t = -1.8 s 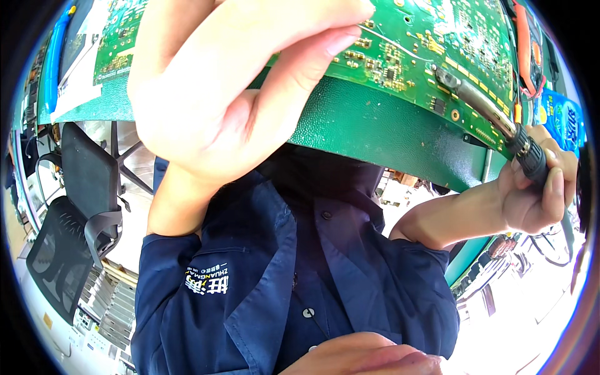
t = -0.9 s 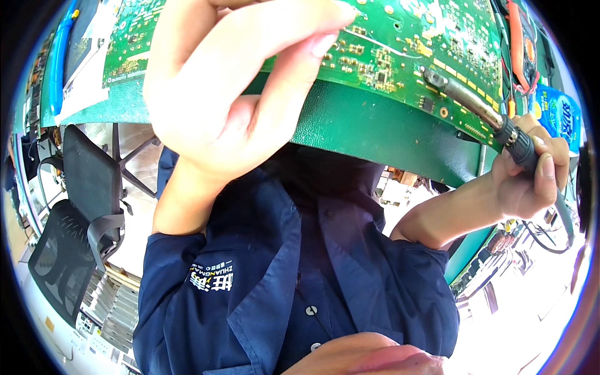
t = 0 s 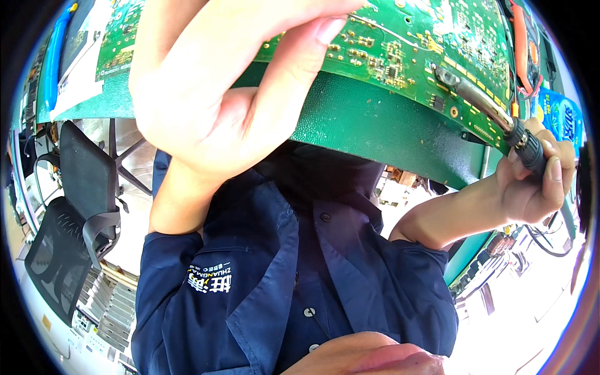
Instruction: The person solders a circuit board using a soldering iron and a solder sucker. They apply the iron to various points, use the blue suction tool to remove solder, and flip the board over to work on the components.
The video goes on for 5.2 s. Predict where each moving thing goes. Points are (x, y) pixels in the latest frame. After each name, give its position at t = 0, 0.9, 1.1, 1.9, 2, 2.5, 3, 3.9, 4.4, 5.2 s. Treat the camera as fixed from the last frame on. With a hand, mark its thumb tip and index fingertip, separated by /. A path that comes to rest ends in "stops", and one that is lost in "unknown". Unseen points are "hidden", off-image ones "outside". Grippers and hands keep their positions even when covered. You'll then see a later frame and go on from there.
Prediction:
black-handled soldering iron: (520, 136) (507, 111) (514, 118) (518, 121) (517, 121) (512, 119) (511, 116) (529, 131) (524, 128) (518, 153)
blue solder sucker: (54, 49) hidden (74, 27) hidden hidden hidden hidden hidden (34, 104) (95, 78)
thin silver solder wire: (384, 30) (106, 117) stops
right hand: (555, 170)/(546, 140) (530, 123)/(525, 117) (535, 117)/(526, 116) (544, 128)/(530, 111) (546, 126)/(531, 109) (541, 137)/(528, 114) (541, 133)/(528, 110) (553, 142)/(538, 118) (556, 150)/(541, 121) (550, 189)/(546, 157)

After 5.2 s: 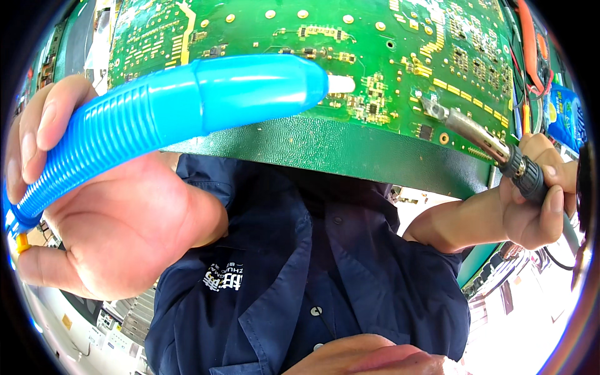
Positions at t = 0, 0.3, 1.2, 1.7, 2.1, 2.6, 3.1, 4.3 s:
black-handled soldering iron: (518, 166) (517, 165) (575, 154) (558, 225) (422, 337) (357, 349) (567, 235) (533, 168)
blue solder sucker: (108, 133) (106, 137) (49, 272) (250, 193) (265, 248) (234, 234) (61, 91) (73, 68)
thin silver solder wire: (127, 136) (127, 136) (127, 136) (127, 136) (127, 136) (127, 136) (127, 136) (165, 133)

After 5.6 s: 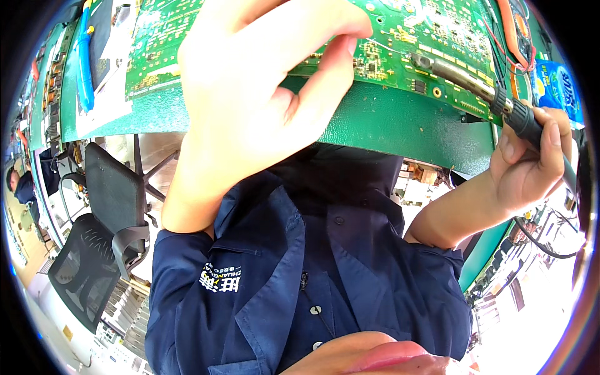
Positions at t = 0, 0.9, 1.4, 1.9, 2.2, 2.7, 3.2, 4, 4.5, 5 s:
right hand: (556, 128)/(532, 100) (559, 133)/(533, 104) (539, 129)/(548, 111) (555, 135)/(540, 104) (559, 132)/(535, 98) (558, 129)/(534, 99) (556, 126)/(534, 96) (558, 134)/(532, 106) stops

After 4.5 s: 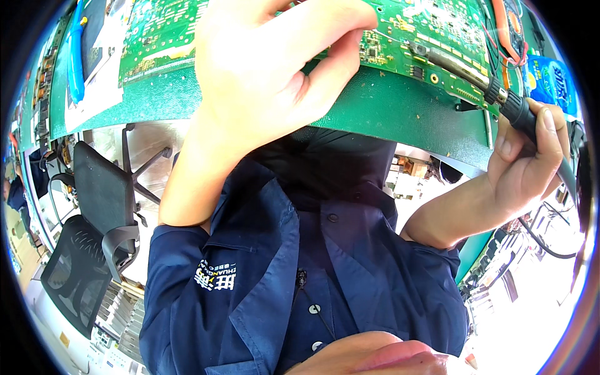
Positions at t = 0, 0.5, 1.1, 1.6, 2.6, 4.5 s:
black-handled soldering iron: (508, 101) (509, 101) (509, 102) (509, 103) (512, 98) (507, 85)
blue solder sucker: (75, 43) (75, 43) (75, 43) (75, 43) (75, 43) (99, 25)
thin silver solder wire: (388, 37) (390, 37) (388, 35) (389, 37) (389, 36) (135, 118)
left hand: (344, 26)/(366, 12) (338, 23)/(358, 10) (334, 22)/(353, 8) (336, 23)/(357, 11) (348, 25)/(369, 12) (103, 3)/(84, 29)
right hand: (549, 117)/(524, 95) (548, 118)/(524, 94) (550, 120)/(524, 94) (549, 119)/(524, 94) (553, 114)/(527, 85) (532, 80)/(515, 81)

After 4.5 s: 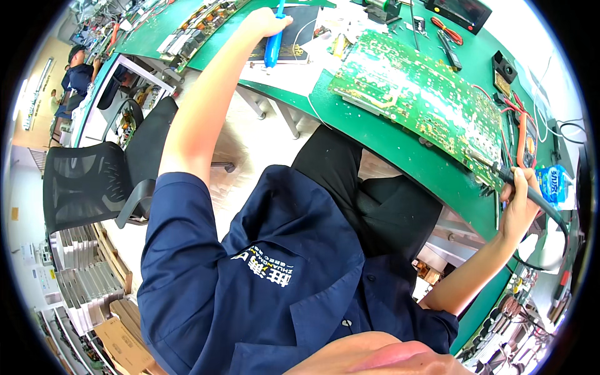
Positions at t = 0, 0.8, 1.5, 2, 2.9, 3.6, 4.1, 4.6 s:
blue solder sucker: (277, 30) (275, 37) (449, 118) (467, 132) hidden hidden (418, 72) (363, 77)
left hand: (293, 18)/(264, 21) (256, 0)/outside (415, 16)/(424, 26) (462, 47)/(457, 50) (474, 61)/(465, 67) (457, 50)/(449, 59) (370, 23)/(407, 37) (281, 64)/(350, 45)
right hand: (520, 169)/(511, 173) (521, 161)/(513, 157) (519, 166)/(510, 163) (518, 167)/(509, 163) (520, 165)/(512, 171) (519, 167)/(511, 173) (517, 169)/(508, 165) (527, 186)/(516, 174)

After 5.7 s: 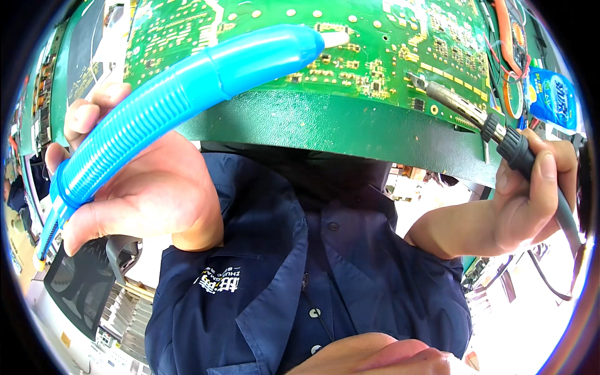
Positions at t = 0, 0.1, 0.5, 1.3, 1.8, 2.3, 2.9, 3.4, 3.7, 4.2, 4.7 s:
black-handled soldering iron: (507, 141) (511, 141) (518, 169) (530, 235) (360, 317) (498, 273) (519, 191) (516, 181) (527, 175) (526, 113) (514, 119)
blue solder sucker: (122, 133) (115, 144) (91, 223) (243, 193) (262, 215) (119, 125) (82, 82) (70, 70) stops
thin silver solder wire: (139, 127) (139, 127) (139, 127) (139, 127) (139, 127) (139, 127) (139, 127) (149, 135) (172, 123) (248, 94) (395, 73)
left hand: (71, 256)/(49, 158) (72, 261)/(45, 169) (89, 300)/(54, 251) (264, 215)/(231, 191) (322, 212)/(329, 195) (114, 126)/(94, 105) (73, 45)/(58, 51) (121, 123)/(122, 113) (90, 118)/(91, 109) (221, 13)/outside (331, 53)/(343, 37)
right hand: (554, 152)/(535, 129) (558, 162)/(540, 136) (534, 214)/(538, 175) (515, 312)/(526, 209) (363, 367)/(360, 252) (455, 301)/(476, 262) (518, 300)/(543, 182) (531, 271)/(536, 186) (540, 237)/(543, 168) (565, 142)/(533, 92) (558, 151)/(530, 102)

